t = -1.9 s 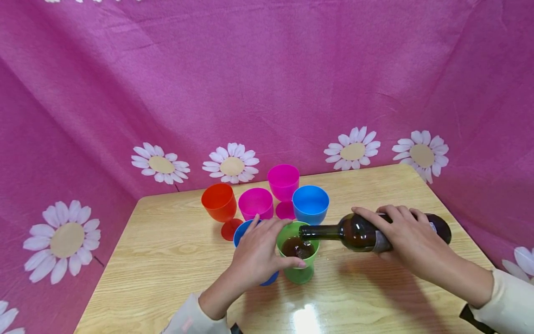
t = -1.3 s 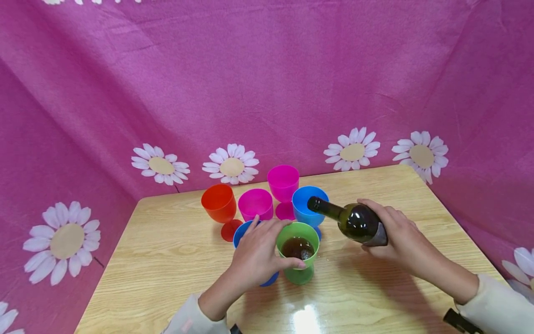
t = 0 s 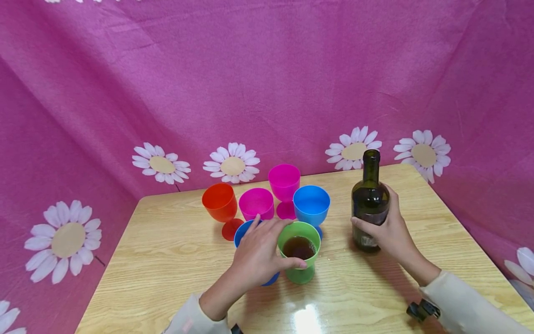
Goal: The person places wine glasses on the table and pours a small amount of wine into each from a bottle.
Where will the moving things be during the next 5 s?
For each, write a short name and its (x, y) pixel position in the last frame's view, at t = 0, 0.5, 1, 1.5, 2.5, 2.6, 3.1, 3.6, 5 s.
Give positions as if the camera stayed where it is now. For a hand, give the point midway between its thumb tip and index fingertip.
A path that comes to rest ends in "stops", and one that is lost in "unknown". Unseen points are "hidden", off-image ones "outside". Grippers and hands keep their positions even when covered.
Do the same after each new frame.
dark green wine bottle: (370, 204) (375, 207) (379, 209) (379, 209) (379, 209) (379, 209) (379, 209) (372, 207) (390, 213)
left hand: (302, 238) (302, 238) (303, 237) (305, 216) (316, 197) stops
right hand: (365, 198) (371, 199) (374, 203) (374, 203) (374, 203) (374, 203) (374, 204) (367, 201) (378, 210)

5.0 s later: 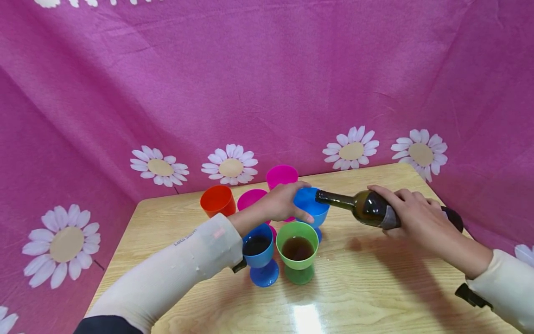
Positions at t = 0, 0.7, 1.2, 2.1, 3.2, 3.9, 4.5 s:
dark green wine bottle: (387, 212) (392, 207) (395, 206) stops

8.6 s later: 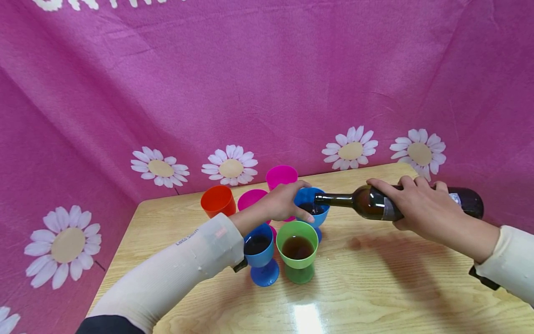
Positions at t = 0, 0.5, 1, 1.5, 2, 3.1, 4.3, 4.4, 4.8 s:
dark green wine bottle: (396, 202) (396, 203) (394, 207) (386, 214) (374, 210) (365, 194) (370, 196) stops
right hand: (378, 202) (378, 202) (377, 204) (373, 211) (367, 207) (362, 189) (367, 190) (367, 190) unknown

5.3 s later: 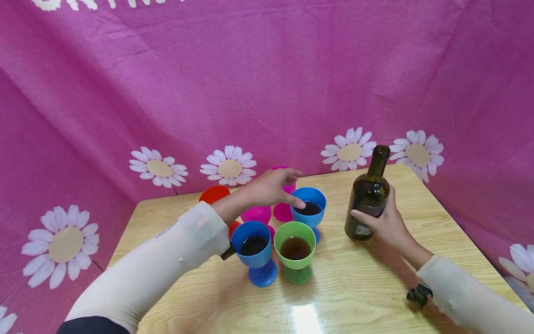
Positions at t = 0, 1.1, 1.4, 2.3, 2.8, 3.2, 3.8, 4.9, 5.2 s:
dark green wine bottle: (368, 197) (368, 197) (368, 197) (366, 196) (360, 193) (354, 187) (348, 182) stops
left hand: (305, 188) (283, 174) stops
right hand: (365, 192) (365, 191) (365, 191) (364, 189) (356, 188) (349, 182) (342, 180) stops

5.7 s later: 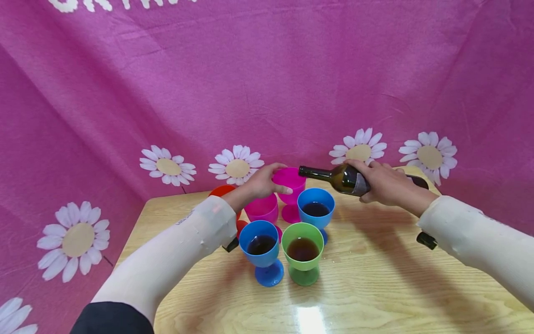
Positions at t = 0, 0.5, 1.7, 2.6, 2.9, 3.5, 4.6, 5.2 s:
dark green wine bottle: (361, 182) (362, 182) (366, 175) stops

